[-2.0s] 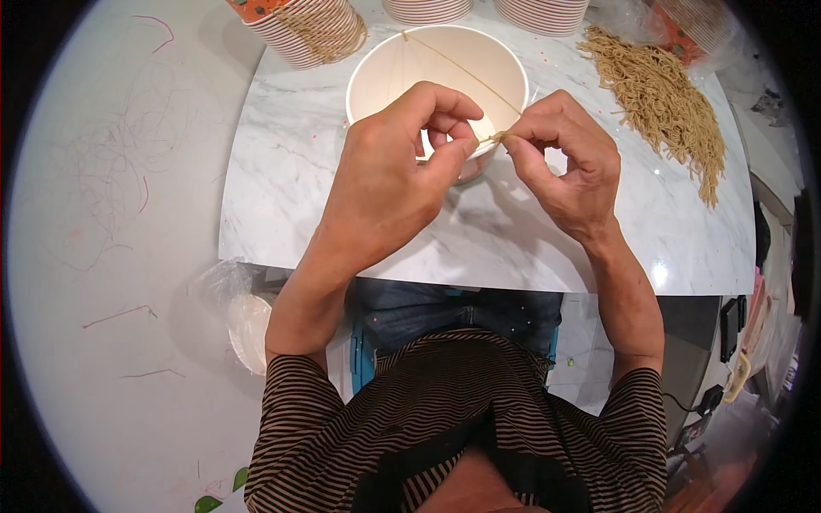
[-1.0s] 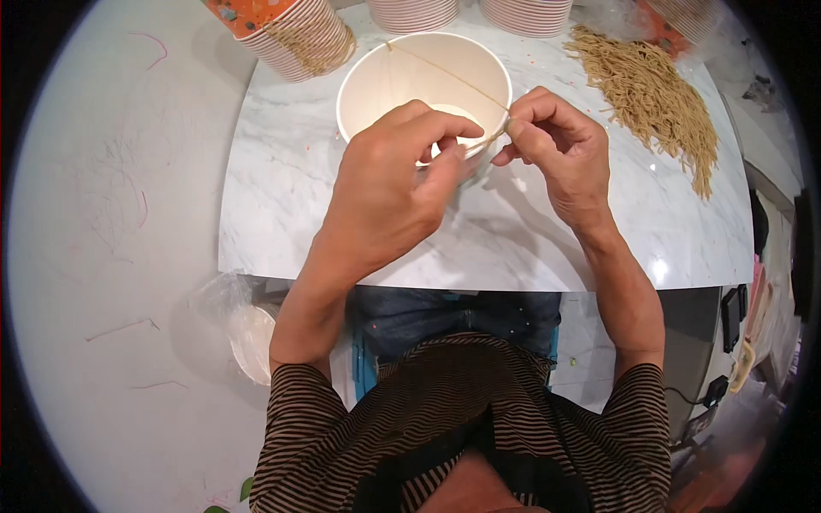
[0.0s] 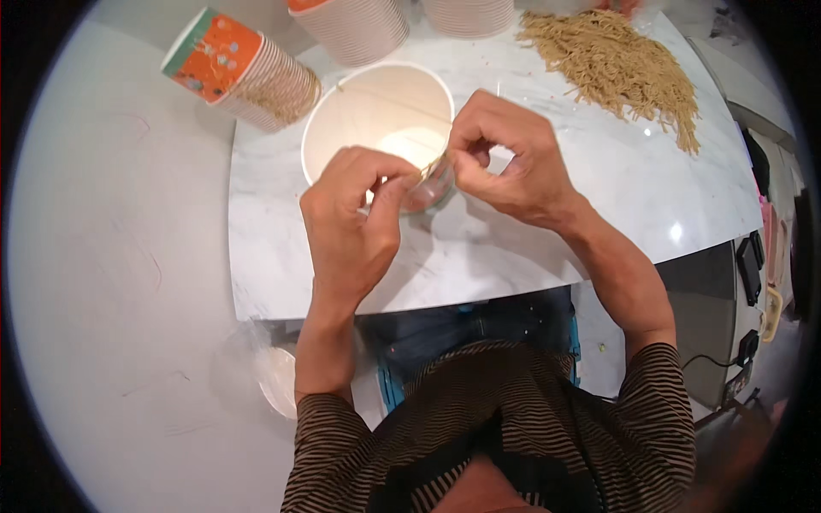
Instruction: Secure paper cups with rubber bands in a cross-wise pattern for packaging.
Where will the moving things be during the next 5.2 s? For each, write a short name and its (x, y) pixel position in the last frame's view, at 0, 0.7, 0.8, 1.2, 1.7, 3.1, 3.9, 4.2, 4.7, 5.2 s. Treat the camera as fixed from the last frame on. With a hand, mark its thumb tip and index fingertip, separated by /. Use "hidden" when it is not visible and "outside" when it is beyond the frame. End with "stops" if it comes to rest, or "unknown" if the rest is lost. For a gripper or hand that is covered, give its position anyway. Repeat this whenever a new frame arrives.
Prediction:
orange paper bucket: (381, 135) (387, 132) (383, 133) (372, 130) (386, 123) (377, 97) (402, 150) (404, 150) (445, 170) (440, 180)
tan twine string: (410, 109) (414, 104) (410, 99) (401, 106) (469, 133) (429, 148) (446, 139) (440, 143) stops
left hand: (400, 180)/(404, 174) (432, 182)/(430, 153) (423, 176)/(422, 143) (427, 175)/(438, 152) (425, 184)/(433, 174) (395, 153)/(382, 118) (421, 149)/(433, 136) (409, 151)/(412, 141) (383, 146)/(393, 131) (419, 154)/(416, 129)
right hand: (459, 154)/(464, 152) (473, 120)/(464, 122) (470, 131)/(461, 122) (461, 163)/(467, 142) (499, 136)/(481, 130) (456, 152)/(444, 143) (459, 145)/(452, 144) stops

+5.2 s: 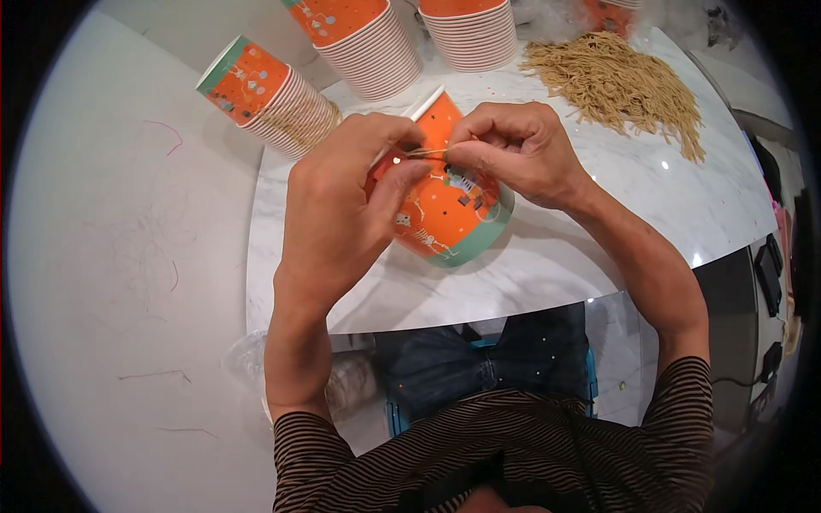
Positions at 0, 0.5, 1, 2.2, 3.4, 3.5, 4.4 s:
orange paper bucket: (436, 186) (416, 182) (394, 180) (381, 164) (397, 143) (400, 143) (388, 134)
tan twine string: (434, 153) (429, 163) (425, 169) (430, 145) (429, 99) (430, 97) (424, 107)
left hand: (417, 163)/(412, 138) (390, 166)/(389, 162) (387, 189)/(377, 154) (359, 167)/(345, 148) (258, 448)/(266, 456) (256, 459)/(264, 466) (332, 259)/(365, 266)
right hand: (451, 156)/(453, 156) (456, 169)/(458, 166) (452, 173)/(454, 173) (470, 188)/(436, 138) (474, 172)/(440, 115) (475, 172)/(442, 115) (461, 170)/(437, 117)

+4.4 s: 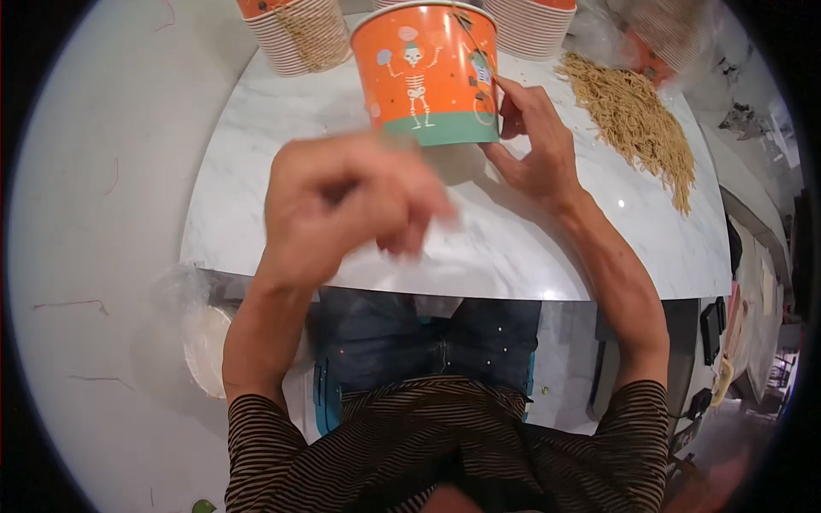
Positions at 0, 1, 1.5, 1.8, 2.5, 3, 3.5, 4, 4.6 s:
orange paper bucket: (427, 74) (490, 47) outside outside outside outside outside outside outside
tan twine string: (478, 64) hidden hidden hidden outside outside outside outside outside
left hand: (393, 177)/(425, 201) (374, 82)/(372, 82) (380, 80)/(359, 67) (389, 86)/(365, 68) (242, 19)/(213, 21) (253, 7)/(247, 17) (256, 12)/(253, 16) (291, 25)/(260, 21) (293, 24)/(285, 13)
right hand: (484, 139)/(493, 78) (563, 45)/(540, 53) unknown

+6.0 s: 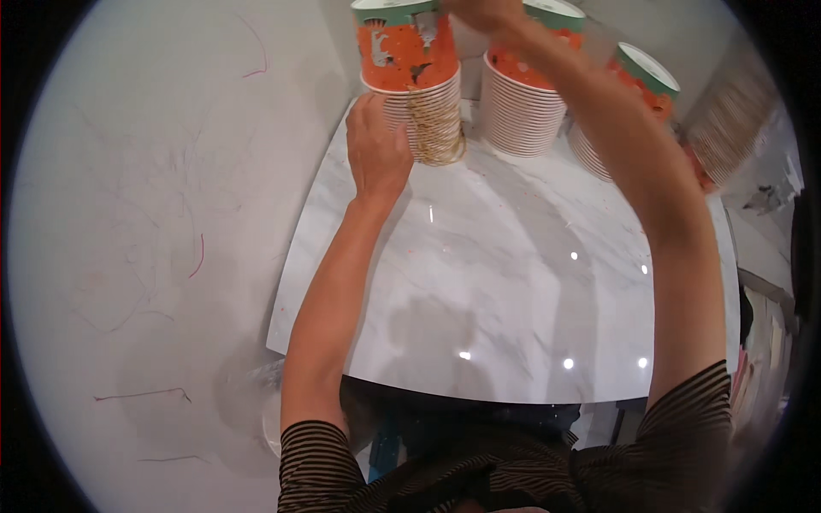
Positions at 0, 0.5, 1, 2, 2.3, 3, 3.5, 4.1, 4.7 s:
orange paper bucket: (536, 45) (536, 45) (536, 45) (537, 42) (540, 42) (540, 38) outside (623, 211) (555, 257)
left hand: (402, 124)/(386, 94) (505, 179)/(484, 191) (513, 169)/(493, 188) (529, 171)/(520, 136) (532, 126)/(533, 96) (534, 121)/(538, 99) (531, 129)/(529, 94) (598, 278)/(603, 208) (546, 295)/(508, 213)
right hand: outside (444, 339)/(438, 320) (407, 450)/(393, 431) (562, 22)/(560, 13) (558, 14)/(560, 19) (563, 5)/(559, 8) outside (651, 250)/(640, 238) (594, 316)/(581, 297)

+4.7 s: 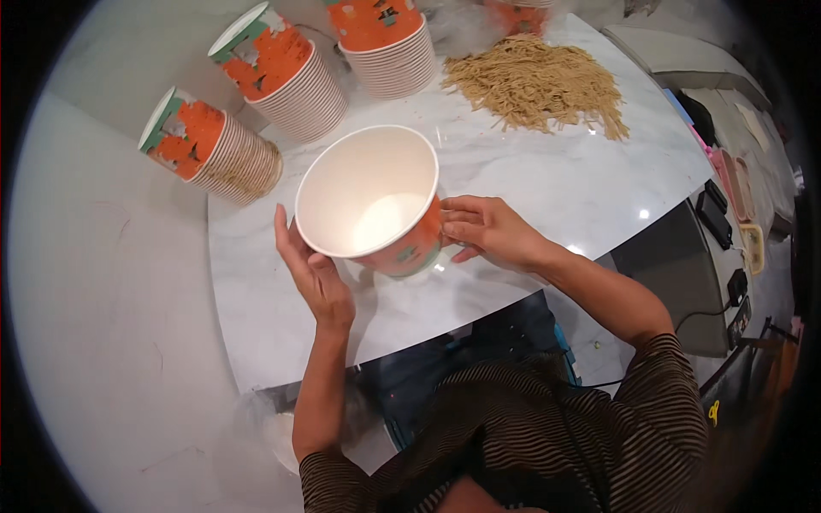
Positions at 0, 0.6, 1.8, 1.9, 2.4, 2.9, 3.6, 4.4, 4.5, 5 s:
orange paper bucket: (372, 201) (394, 194) (358, 183) (355, 180) (356, 187) stops
tan twine string: hidden hidden hidden hidden hidden hidden (518, 120) (515, 142) (507, 154) (497, 203)
left hand: (310, 255)/(280, 208) (341, 244)/(332, 208) (387, 232)/(379, 230) (388, 226)/(378, 222) (503, 258)/(503, 241) (503, 254)/(505, 242) (515, 105)/(531, 124) (499, 136)/(504, 143) (494, 159)/(499, 170) (491, 214)/(497, 225)
right hand: (446, 225)/(437, 214) (464, 220)/(441, 178) (445, 194)/(436, 178) (470, 180)/(463, 167) (540, 79)/(538, 75) (518, 76)/(517, 71) (527, 126)/(521, 123) (555, 96)/(553, 96) (554, 85)/(550, 77) (542, 108)/(536, 104)

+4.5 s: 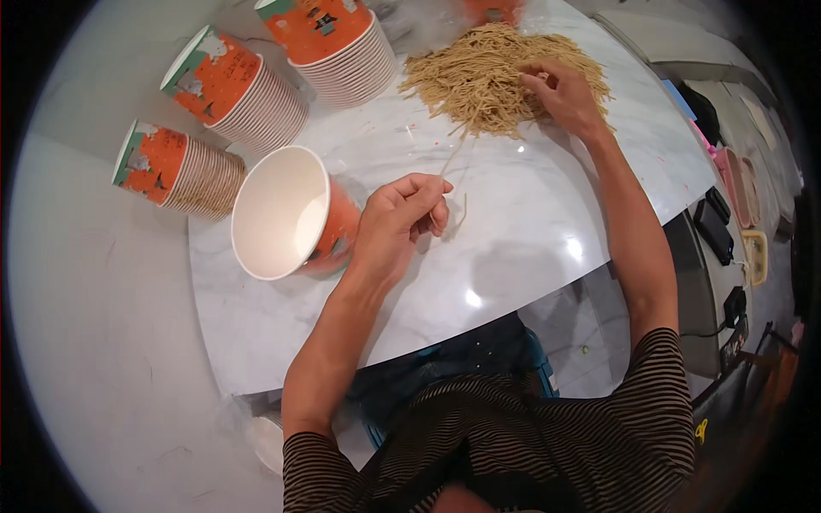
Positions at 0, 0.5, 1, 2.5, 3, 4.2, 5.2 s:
orange paper bucket: (293, 214) (293, 214) (293, 214) (293, 214) (293, 214) (293, 214) (303, 239)
tan twine string: (452, 173) (429, 236) (435, 263) (424, 260) (431, 254) (436, 240) (421, 243)
left hand: (434, 180)/(444, 191) (420, 250)/(432, 259) (432, 288)/(439, 295) (374, 314)/(383, 323) (378, 309)/(386, 316) (296, 277)/(276, 257) (333, 292)/(316, 266)
right hand: (522, 82)/(518, 73) (509, 109)/(503, 105) (452, 268)/(421, 247) (482, 195)/(488, 201) (489, 194)/(490, 191) (399, 289)/(401, 290) (358, 286)/(364, 292)

